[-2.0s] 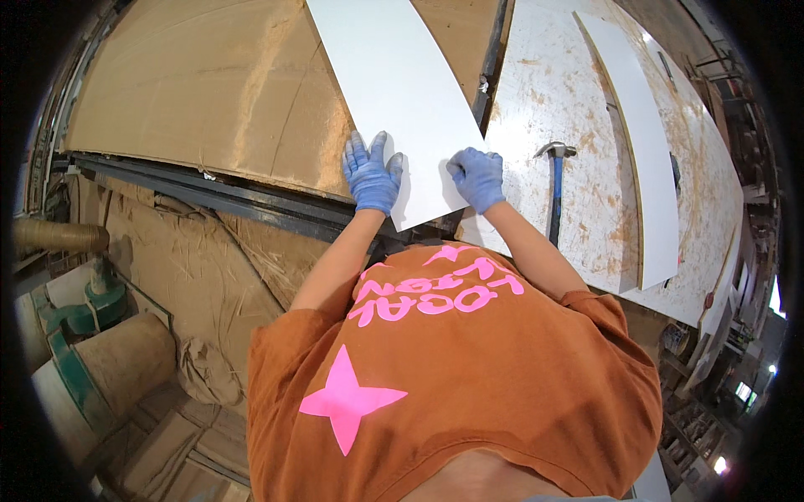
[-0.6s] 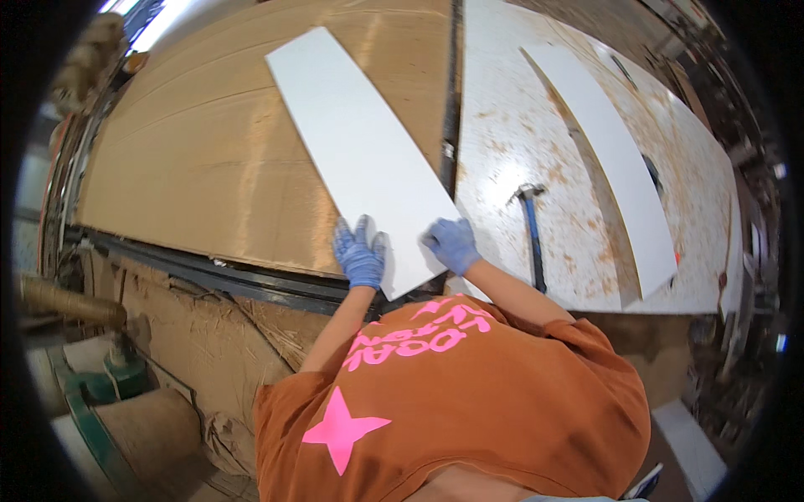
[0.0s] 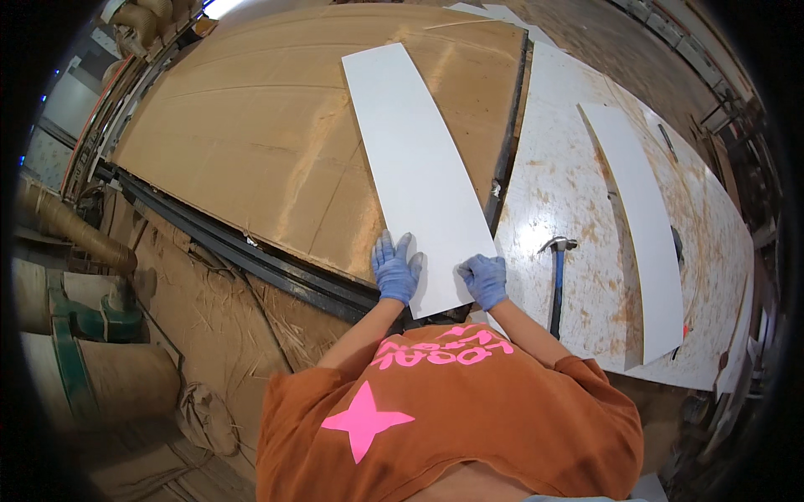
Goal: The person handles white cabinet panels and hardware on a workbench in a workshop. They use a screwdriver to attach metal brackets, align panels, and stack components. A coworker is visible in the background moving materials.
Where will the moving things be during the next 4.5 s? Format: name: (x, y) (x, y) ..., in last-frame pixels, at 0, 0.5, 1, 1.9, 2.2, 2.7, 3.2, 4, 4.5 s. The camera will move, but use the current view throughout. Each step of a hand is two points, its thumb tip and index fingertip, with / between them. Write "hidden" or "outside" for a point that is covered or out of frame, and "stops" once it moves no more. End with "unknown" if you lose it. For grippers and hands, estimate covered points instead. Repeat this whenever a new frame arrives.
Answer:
long white cabinet panel: (417, 167) (421, 182) (422, 187) (423, 181) (421, 184) (405, 195) (405, 217) (636, 280) (635, 280)
right hand: (461, 269)/(466, 270) (460, 267)/(466, 266) (461, 267)/(467, 267) (461, 267)/(465, 268) (485, 249)/(487, 251) (456, 271)/(462, 270) (467, 203)/(463, 202) (637, 325)/(628, 310) (639, 348)/(642, 345)

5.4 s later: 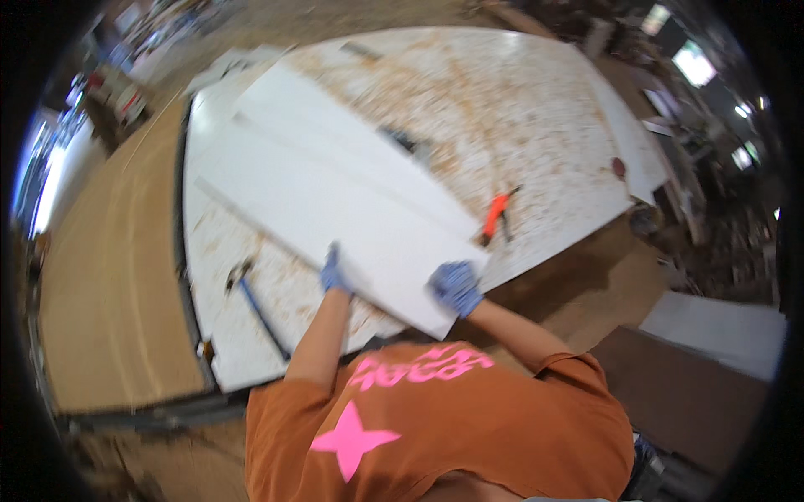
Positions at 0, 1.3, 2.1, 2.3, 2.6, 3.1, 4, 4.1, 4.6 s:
long white cabinet panel: (345, 213) (311, 208) (337, 221) (336, 220) (334, 215) (322, 212) stops
left hand: (333, 244)/(351, 243) (333, 238)/(328, 250) stops
right hand: (432, 285)/(441, 284) (431, 262)/(435, 262) (430, 269)/(433, 271) (430, 266)/(434, 267) (431, 261)/(436, 261) (431, 275)/(435, 270) stops

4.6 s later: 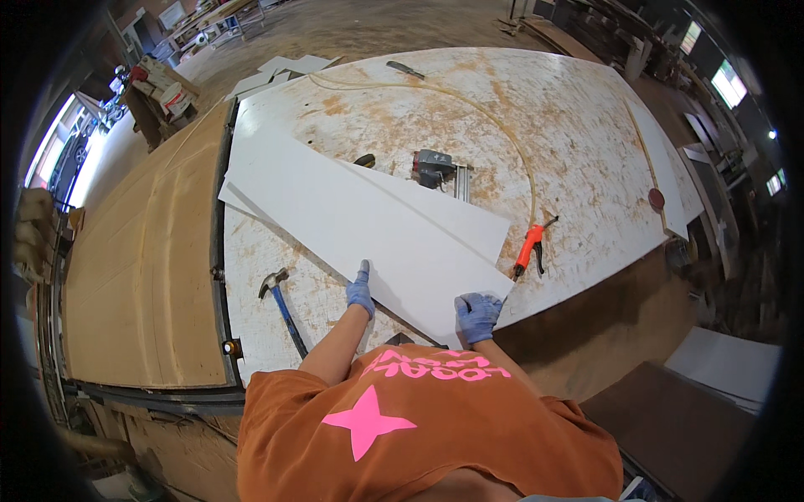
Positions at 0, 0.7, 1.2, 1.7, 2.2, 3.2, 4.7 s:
long white cabinet panel: (364, 228) (362, 228) (364, 229) (365, 228) (363, 228) (372, 241) (334, 244)
left hand: (365, 261)/(360, 271) (364, 262)/(360, 270) (369, 262)/(363, 269) (370, 260)/(362, 268) (369, 262)/(362, 272) (358, 263)/(360, 268) (284, 320)/(292, 320)
right hand: (458, 301)/(462, 302) (453, 308)/(456, 307) (453, 308)/(458, 306) (454, 305)/(459, 303) (454, 305)/(459, 304) (470, 333)/(478, 318) (437, 332)/(430, 332)

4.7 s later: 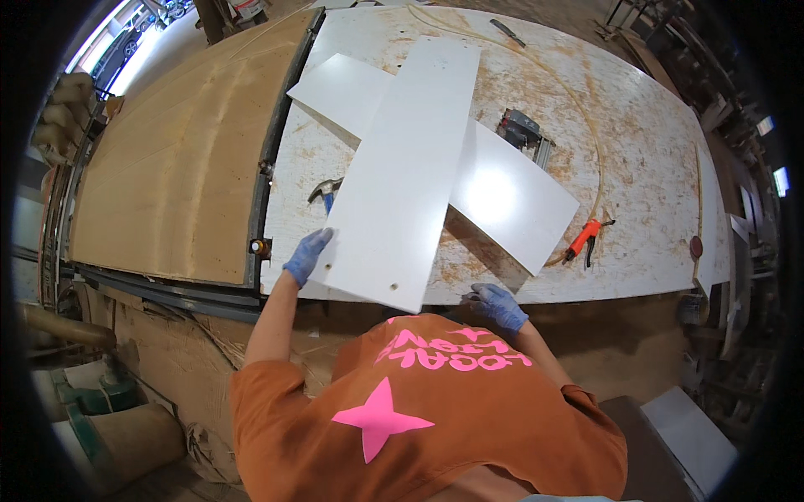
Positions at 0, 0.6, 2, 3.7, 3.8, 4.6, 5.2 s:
long white cabinet panel: (402, 169) (391, 158) (482, 243) (246, 188) (243, 182) stops
long white cabinet panel: (465, 163) (465, 163) (465, 163) (445, 124) (452, 123) (478, 142) (452, 184)
left hand: (330, 230)/(336, 234) (341, 252)/(349, 256) (444, 255)/(453, 256) (276, 168)/(286, 163) (278, 168)/(289, 162) (263, 208)/(272, 204) (319, 181)/(322, 181)
right hand: (480, 287)/(470, 285) (429, 241)/(435, 229) (608, 322)/(610, 328) (487, 218)/(485, 208) (490, 224)/(485, 208) (556, 202)/(546, 200) (601, 270)/(593, 252)

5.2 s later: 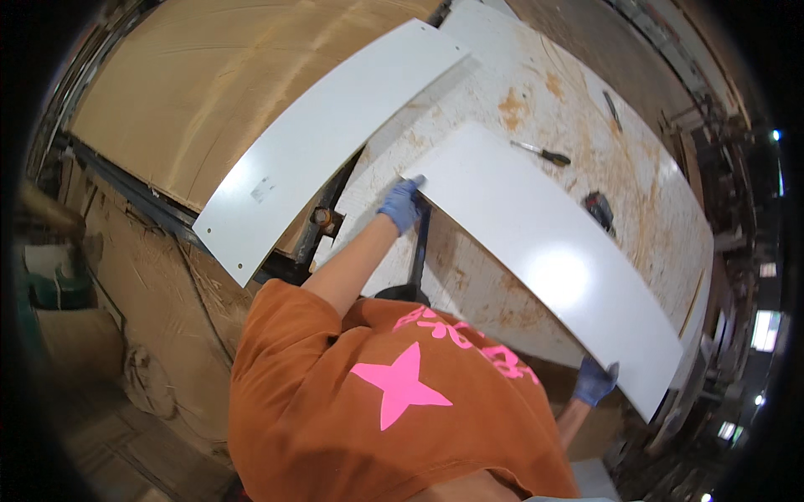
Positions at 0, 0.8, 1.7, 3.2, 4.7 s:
long white cabinet panel: (553, 251) (392, 222) (384, 197) (383, 185) (486, 185)
left hand: (419, 176)/(419, 175) (245, 306)/(224, 296) (240, 258)/(246, 264) (230, 287)/(237, 284) (235, 247)/(234, 248)
right hand: (617, 360)/(615, 342) (550, 150)/(547, 166) (459, 253)/(453, 256) (434, 198)/(432, 193) (551, 240)/(547, 247)

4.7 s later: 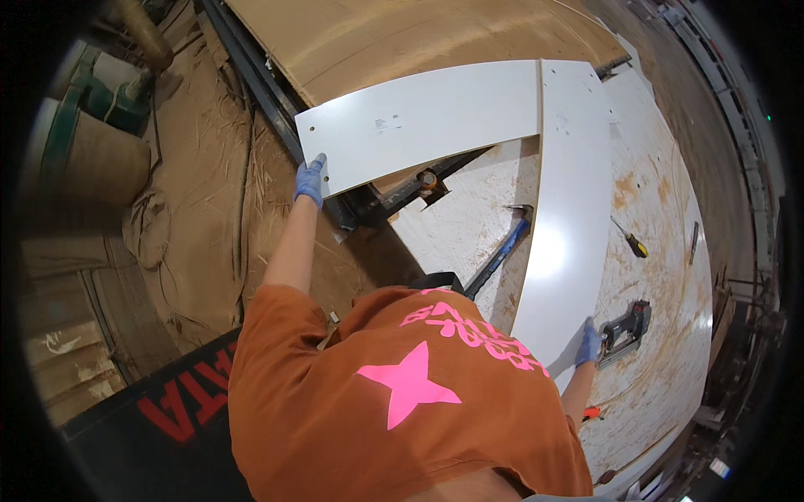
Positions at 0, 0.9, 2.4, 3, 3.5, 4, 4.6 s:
long white cabinet panel: (446, 113) (457, 125) (418, 95) (418, 95) (418, 95) (418, 95) hidden
long white cabinet panel: (568, 238) (572, 235) (453, 139) (451, 140) (451, 140) (450, 140) (451, 132)
blue-handled claw hammer: (505, 248) (505, 248) (505, 248) (505, 248) (502, 246) (536, 259) (571, 288)
left hand: (322, 155)/(318, 155) (389, 195)/(373, 168) (475, 173)/(478, 172) (435, 240)/(442, 236) (349, 253)/(363, 255) (312, 221)/(305, 212) (311, 199)/(296, 188)
right hand: (589, 317)/(581, 321) (580, 346)/(573, 357) (573, 260)/(569, 257) (524, 272)/(527, 267) (494, 247)/(513, 229) (540, 251)/(549, 237) (572, 284)/(584, 274)

